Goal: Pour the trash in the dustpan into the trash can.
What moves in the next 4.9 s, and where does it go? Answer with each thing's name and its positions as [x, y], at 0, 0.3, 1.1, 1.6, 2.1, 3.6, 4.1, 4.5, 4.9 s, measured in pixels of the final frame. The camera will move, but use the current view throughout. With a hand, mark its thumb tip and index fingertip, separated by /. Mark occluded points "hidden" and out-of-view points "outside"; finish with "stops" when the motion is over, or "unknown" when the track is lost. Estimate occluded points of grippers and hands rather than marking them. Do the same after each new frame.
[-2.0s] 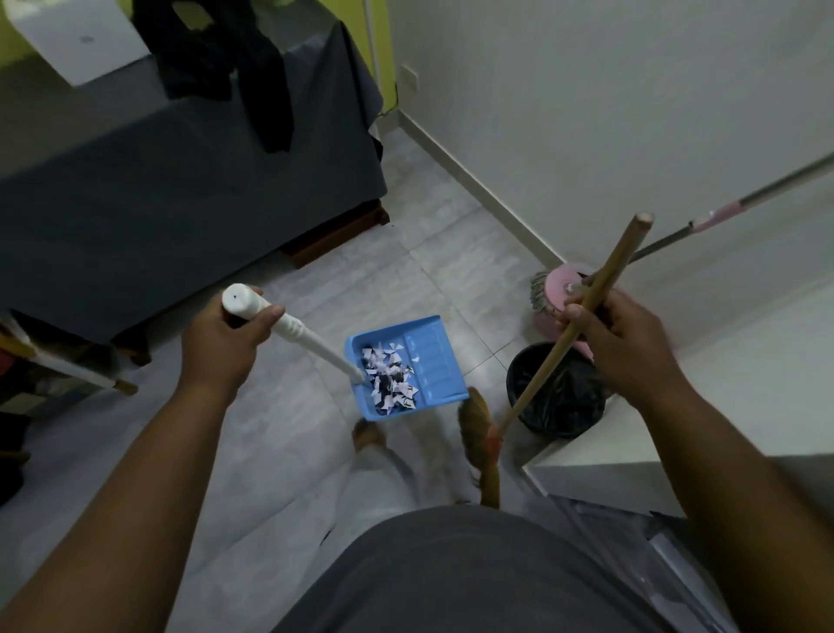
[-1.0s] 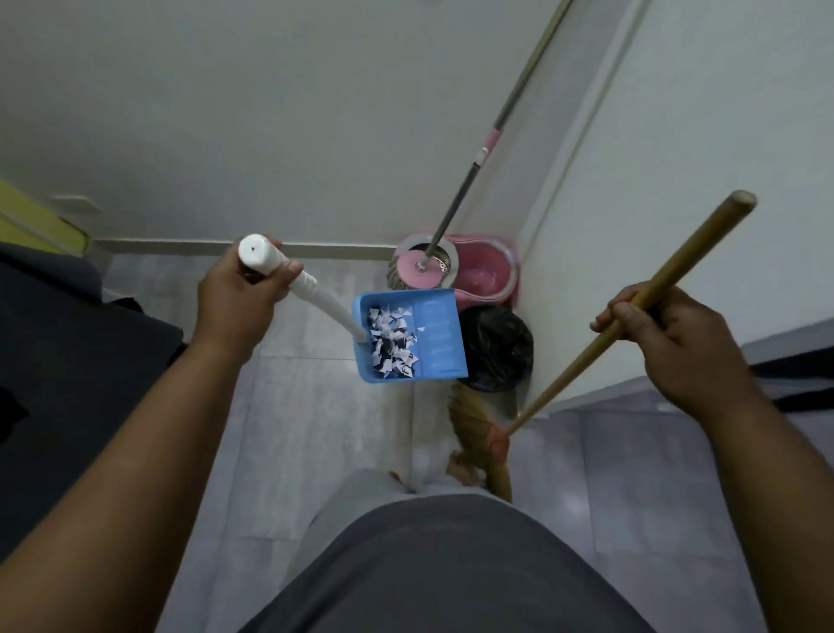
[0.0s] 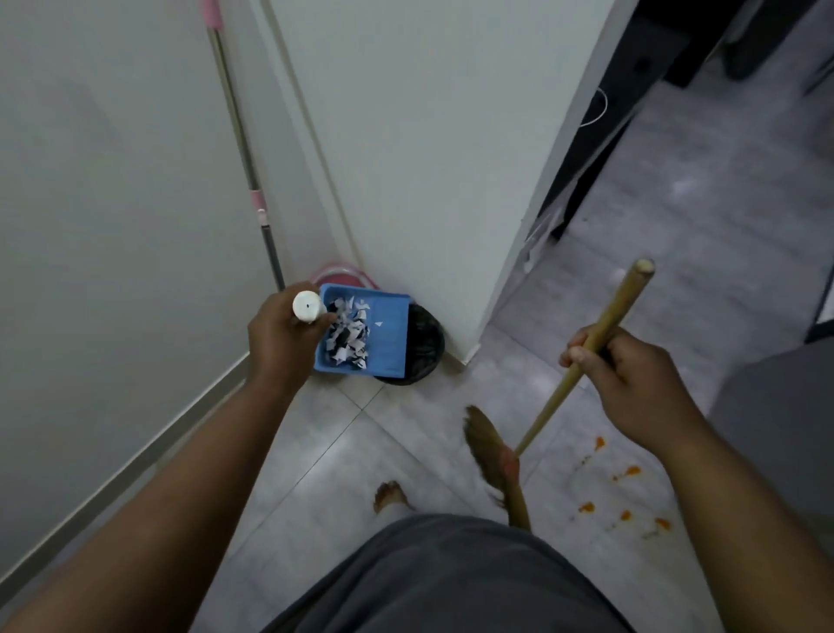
blue dustpan with long white handle: [364, 332] [391, 350] [365, 347] [361, 349] [369, 345] [371, 322] [366, 314] [342, 330] [335, 365]
straw broom with wooden handle: [558, 398] [577, 441] [504, 471] [495, 460] [505, 469] [498, 472] [489, 464] [489, 456] [497, 451]
pile of paper scraps: [348, 333] [361, 337] [380, 332] [381, 333] [378, 334] [392, 363] stops
left hand: [328, 322]/[313, 296] [354, 352]/[343, 333] [351, 438]/[357, 411] [364, 403]/[352, 388] [340, 423]/[330, 423] [303, 488]/[294, 450] [282, 496]/[276, 456] [263, 435]/[269, 419] [289, 376]/[277, 353]
right hand: [574, 349]/[569, 355] [590, 399]/[584, 405] [521, 431]/[517, 436] [513, 421]/[509, 426] [520, 425]/[515, 430] [509, 428]/[504, 434] [498, 421]/[495, 428] [502, 413]/[497, 418] [515, 410]/[509, 413]

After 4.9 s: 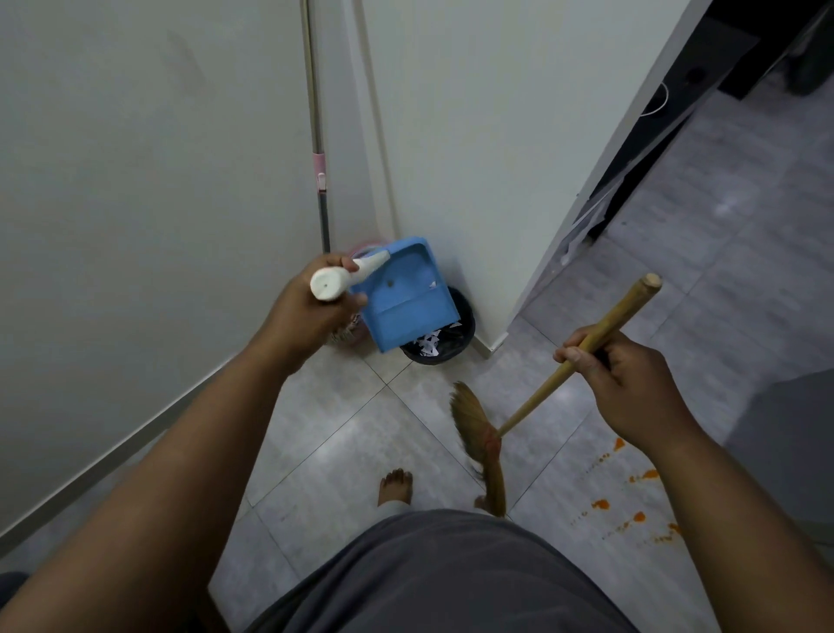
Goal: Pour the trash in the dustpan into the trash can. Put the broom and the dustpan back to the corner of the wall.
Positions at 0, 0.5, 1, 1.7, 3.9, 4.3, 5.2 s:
blue dustpan with long white handle: [404, 295] [394, 413] [443, 462] [542, 547] outside outside outside
straw broom with wooden handle: [550, 385] [582, 407] [665, 501] outside hidden hidden outside
left hand: [360, 302]/[356, 276] [383, 297]/[375, 284] [475, 341]/[468, 319] [801, 581]/[807, 549] outside outside outside
right hand: [570, 349]/[564, 351] [607, 371]/[601, 374] [718, 486]/[711, 486] outside unknown

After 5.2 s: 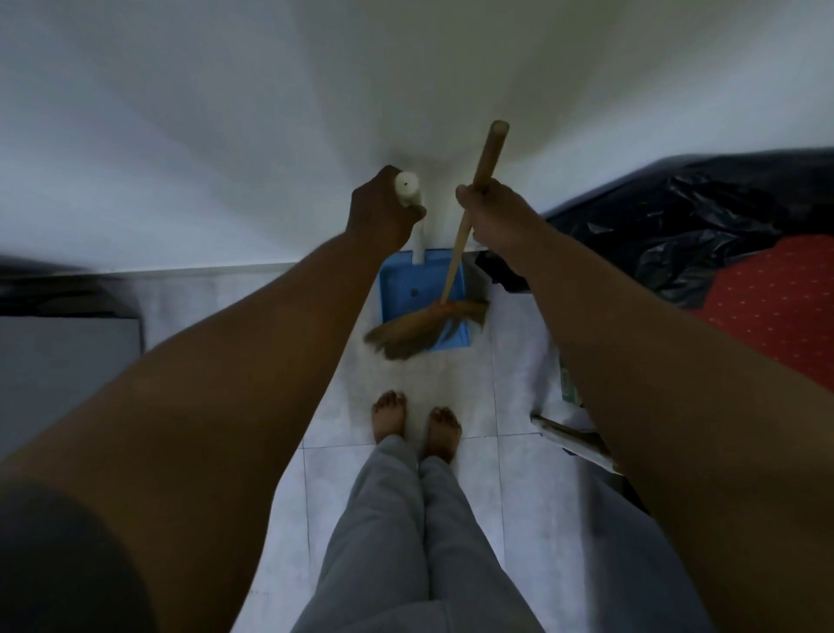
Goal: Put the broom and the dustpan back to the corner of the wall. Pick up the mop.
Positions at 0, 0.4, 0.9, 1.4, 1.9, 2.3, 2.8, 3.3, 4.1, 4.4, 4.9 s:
straw broom with wooden handle: [457, 255] [459, 258] [462, 259] [458, 285] [458, 285] [458, 285] [458, 285] [458, 285] hidden hidden hidden
left hand: [424, 208]/[402, 183] [431, 199]/[415, 182] [427, 191]/[414, 189] [417, 207]/[370, 174] [144, 203]/[19, 67] outside outside unknown
right hand: [457, 183]/[459, 201] [459, 166]/[468, 183] [464, 190]/[486, 197] [465, 213]/[491, 206] [343, 173]/[432, 45] [49, 272]/outside unknown

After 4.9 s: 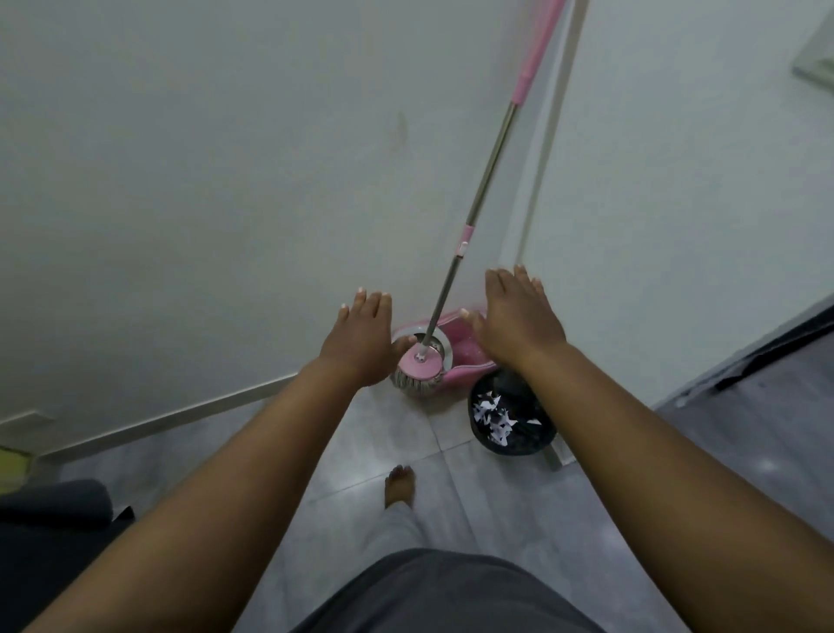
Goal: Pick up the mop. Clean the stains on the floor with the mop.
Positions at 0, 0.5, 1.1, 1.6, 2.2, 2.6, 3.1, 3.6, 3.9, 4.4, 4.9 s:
pink spin mop: [467, 238] [467, 238] [467, 238] [474, 228] [462, 210] [479, 194] [513, 205] [634, 329] [716, 459] outside outside
left hand: [410, 334]/[381, 291] [423, 224]/[407, 193] [454, 190]/[442, 165] [463, 189]/[451, 169] [451, 167]/[448, 175] [447, 148]/[446, 154] [486, 168]/[488, 162] [626, 305]/[624, 309] [712, 431]/[707, 436] outside outside
right hand: [467, 305]/[493, 269] [466, 199]/[498, 179] [487, 160]/[513, 146] [484, 136]/[486, 144] [436, 105]/[442, 117] [431, 72]/[440, 85] [493, 90]/[495, 84] [682, 221]/[684, 218] [799, 361]/[806, 360] outside outside

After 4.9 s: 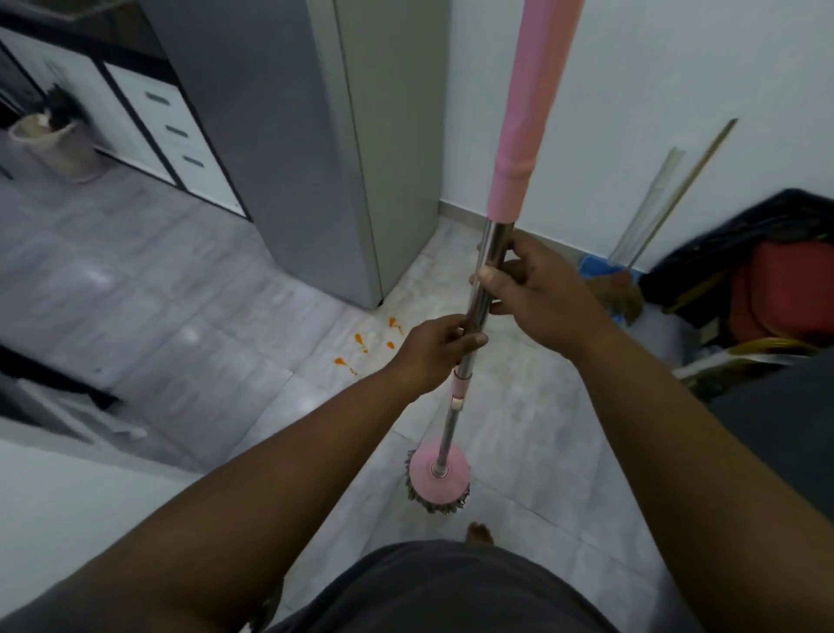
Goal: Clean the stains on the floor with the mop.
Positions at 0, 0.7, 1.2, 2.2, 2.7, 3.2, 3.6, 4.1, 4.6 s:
pink spin mop: [480, 303] [569, 249] [570, 195] [562, 186] [562, 195] [559, 183] [556, 192] [554, 195] [550, 193]
left hand: [483, 334]/[482, 333] [570, 272]/[570, 268] [572, 213]/[569, 213] [567, 193]/[561, 195] [567, 204]/[560, 209] [564, 189]/[557, 194] [561, 197]/[552, 202] [558, 202]/[551, 207] [556, 202]/[549, 203]
right hand: [479, 266]/[478, 254] [588, 197]/[582, 193] [581, 140]/[579, 142] [566, 139]/[579, 137] [565, 150]/[580, 148] [563, 136]/[578, 131] [561, 146]/[569, 150] [556, 153]/[573, 146] [555, 158]/[561, 158]

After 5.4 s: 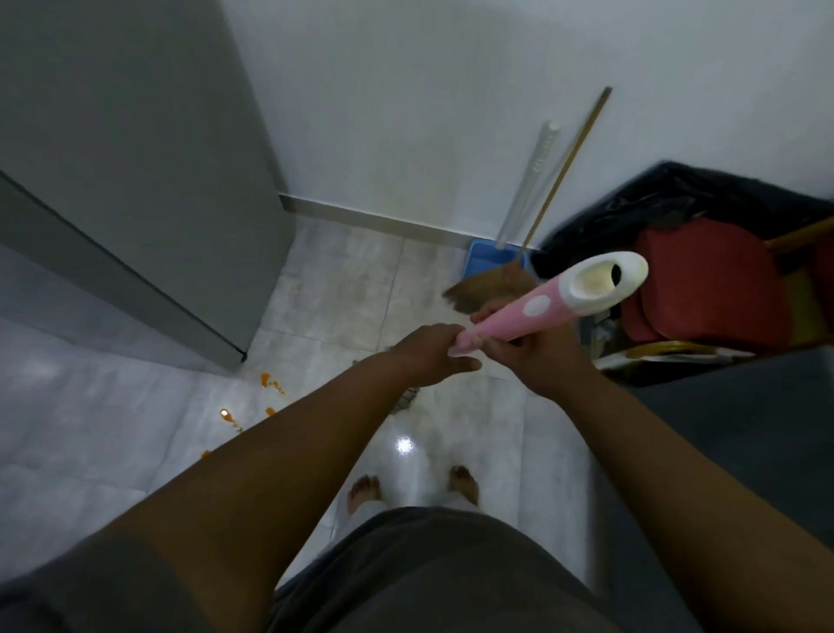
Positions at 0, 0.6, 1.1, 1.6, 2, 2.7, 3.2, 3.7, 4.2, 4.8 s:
pink spin mop: [463, 346] [495, 443] [485, 511] [470, 510] [482, 535] [481, 545] [474, 534] [467, 527] [468, 523] [456, 458]
left hand: [480, 360]/[470, 342] [498, 459]/[493, 442] [483, 522]/[480, 503] [467, 518]/[467, 480] [479, 553]/[475, 511] [474, 549]/[474, 508] [454, 536]/[471, 495] [459, 476]/[459, 498] [464, 490]/[467, 500] [452, 422]/[453, 435]
right hand: [477, 345]/[482, 320] [517, 484]/[510, 438] [484, 572]/[480, 544] [524, 579]/[511, 545] outside/[505, 589] [503, 568]/[478, 584] [491, 562]/[475, 590] [487, 564]/[472, 592] [487, 560]/[472, 584] [474, 485]/[458, 499]

